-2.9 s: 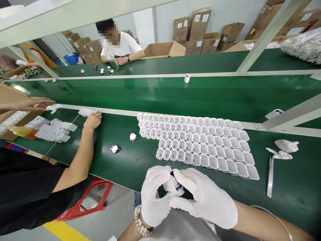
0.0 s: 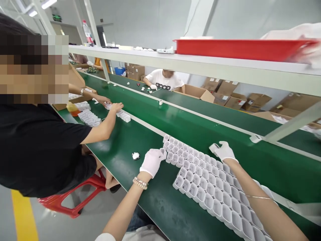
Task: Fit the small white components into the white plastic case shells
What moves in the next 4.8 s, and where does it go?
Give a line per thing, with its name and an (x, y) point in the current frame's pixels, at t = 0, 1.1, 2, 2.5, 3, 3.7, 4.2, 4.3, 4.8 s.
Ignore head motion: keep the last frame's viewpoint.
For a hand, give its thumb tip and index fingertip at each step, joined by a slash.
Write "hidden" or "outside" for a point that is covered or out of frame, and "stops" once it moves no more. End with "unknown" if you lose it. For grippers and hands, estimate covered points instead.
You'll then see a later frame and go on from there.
white plastic case shell: (163, 154) (156, 178) (210, 196) (212, 199) (209, 198) (218, 201) (235, 204) (235, 205) (228, 201)
white component on dark board: hidden (173, 174) (206, 205) (203, 207) (200, 203) (201, 203) (209, 204) (209, 205) (206, 203)
left hand: (162, 156)/(161, 160) (158, 185)/(155, 170) (191, 205)/(200, 194) (196, 211)/(206, 208) (196, 212)/(199, 193) (199, 212)/(200, 197) (203, 217)/(198, 193) (206, 221)/(201, 194) (202, 213)/(201, 192)

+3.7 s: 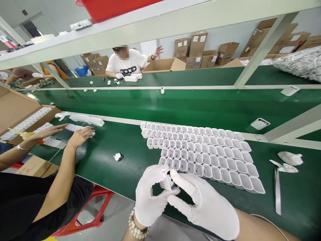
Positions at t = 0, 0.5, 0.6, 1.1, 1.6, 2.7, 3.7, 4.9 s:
white plastic case shell: (168, 182) (173, 182) (173, 183) (174, 183) (176, 178) (193, 119) outside outside
white component on dark board: (171, 181) (175, 181) (175, 182) (173, 181) (172, 172) hidden hidden hidden
white plastic case shell: (144, 133) (144, 133) (144, 133) (144, 133) (144, 133) (146, 134) (113, 158) (163, 168)
white component on dark board: (118, 157) (118, 157) (118, 157) (118, 157) (118, 157) (118, 157) hidden (178, 171)
left hand: (174, 189)/(166, 178) (179, 191)/(166, 174) (181, 194)/(167, 175) (177, 188)/(169, 172) (174, 183)/(168, 169) (148, 139)/(147, 136) (123, 159)/(114, 150) (167, 173)/(171, 159)
right hand: (171, 197)/(165, 178) (175, 192)/(174, 172) (175, 191)/(174, 173) (174, 186)/(171, 175) (173, 184)/(166, 174) (187, 116)/(191, 111) (123, 165)/(124, 164) (183, 181)/(171, 165)

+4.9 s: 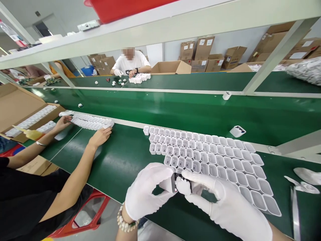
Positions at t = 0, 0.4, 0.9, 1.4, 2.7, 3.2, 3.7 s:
white plastic case shell: (168, 182) (172, 184) (174, 188) (180, 191) (214, 131) (244, 131) (244, 131)
left hand: (171, 186)/(177, 174) (172, 187)/(178, 175) (173, 189)/(183, 180) (182, 197)/(180, 182) (174, 151)/(174, 139) (129, 125)/(128, 122) (150, 137)/(147, 136)
right hand: (188, 196)/(175, 176) (190, 197)/(176, 178) (192, 199)/(176, 184) (182, 202)/(176, 185) (205, 132)/(204, 128) (245, 132)/(245, 129) (246, 168)/(243, 161)

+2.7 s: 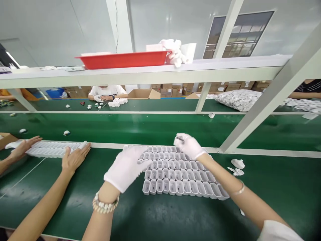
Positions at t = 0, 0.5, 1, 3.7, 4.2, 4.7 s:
white plastic case shell: (179, 141) (247, 140) stops
left hand: (151, 162)/(150, 151) (108, 145)/(107, 143) (129, 153)/(127, 153) (141, 183)/(140, 173) (144, 185)/(142, 175) (143, 183)/(141, 173)
right hand: (174, 143)/(173, 140) (200, 140)/(201, 138) (209, 168)/(206, 163) unknown

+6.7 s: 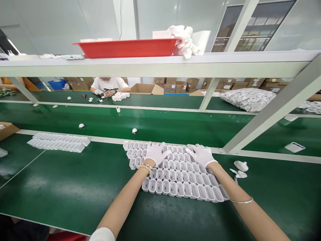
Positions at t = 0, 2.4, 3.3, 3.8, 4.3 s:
white plastic case shell: (126, 145) hidden (160, 157) (160, 157) (162, 154)
white component on dark board: (134, 131) (160, 131) (172, 157) (170, 157) (170, 153)
right hand: (186, 150)/(189, 147) (157, 131)/(157, 130) (169, 166)/(170, 154) (167, 164)/(166, 154) (165, 163)/(167, 147)

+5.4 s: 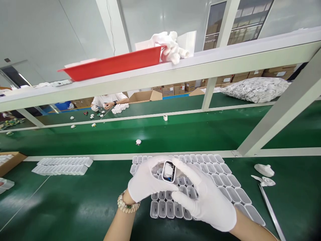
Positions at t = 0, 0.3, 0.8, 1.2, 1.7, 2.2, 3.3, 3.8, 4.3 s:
white plastic case shell: (169, 171) (169, 172) (170, 177) (168, 179) (155, 189) (183, 146) (203, 144) (216, 143) (216, 143)
white component on dark board: (169, 171) (172, 171) (176, 174) (177, 174) (176, 175) hidden hidden hidden hidden
white plastic case shell: (135, 160) (135, 160) (135, 160) (135, 160) (135, 160) (133, 161) hidden (144, 148) (149, 146)
white component on dark board: (138, 142) (138, 142) (138, 142) (138, 142) (138, 142) (138, 142) (138, 142) (138, 142) (170, 151)
left hand: (180, 191)/(176, 161) (184, 185)/(178, 160) (180, 183)/(184, 162) (179, 183)/(185, 159) (167, 179)/(177, 151) (135, 156)/(134, 155) unknown
right hand: (171, 191)/(170, 158) (173, 184)/(171, 155) (174, 184)/(174, 158) (174, 183)/(174, 158) (172, 184)/(172, 166) (184, 142)/(187, 142) (202, 138)/(202, 136) (191, 136)/(191, 134) (184, 139)/(185, 139)

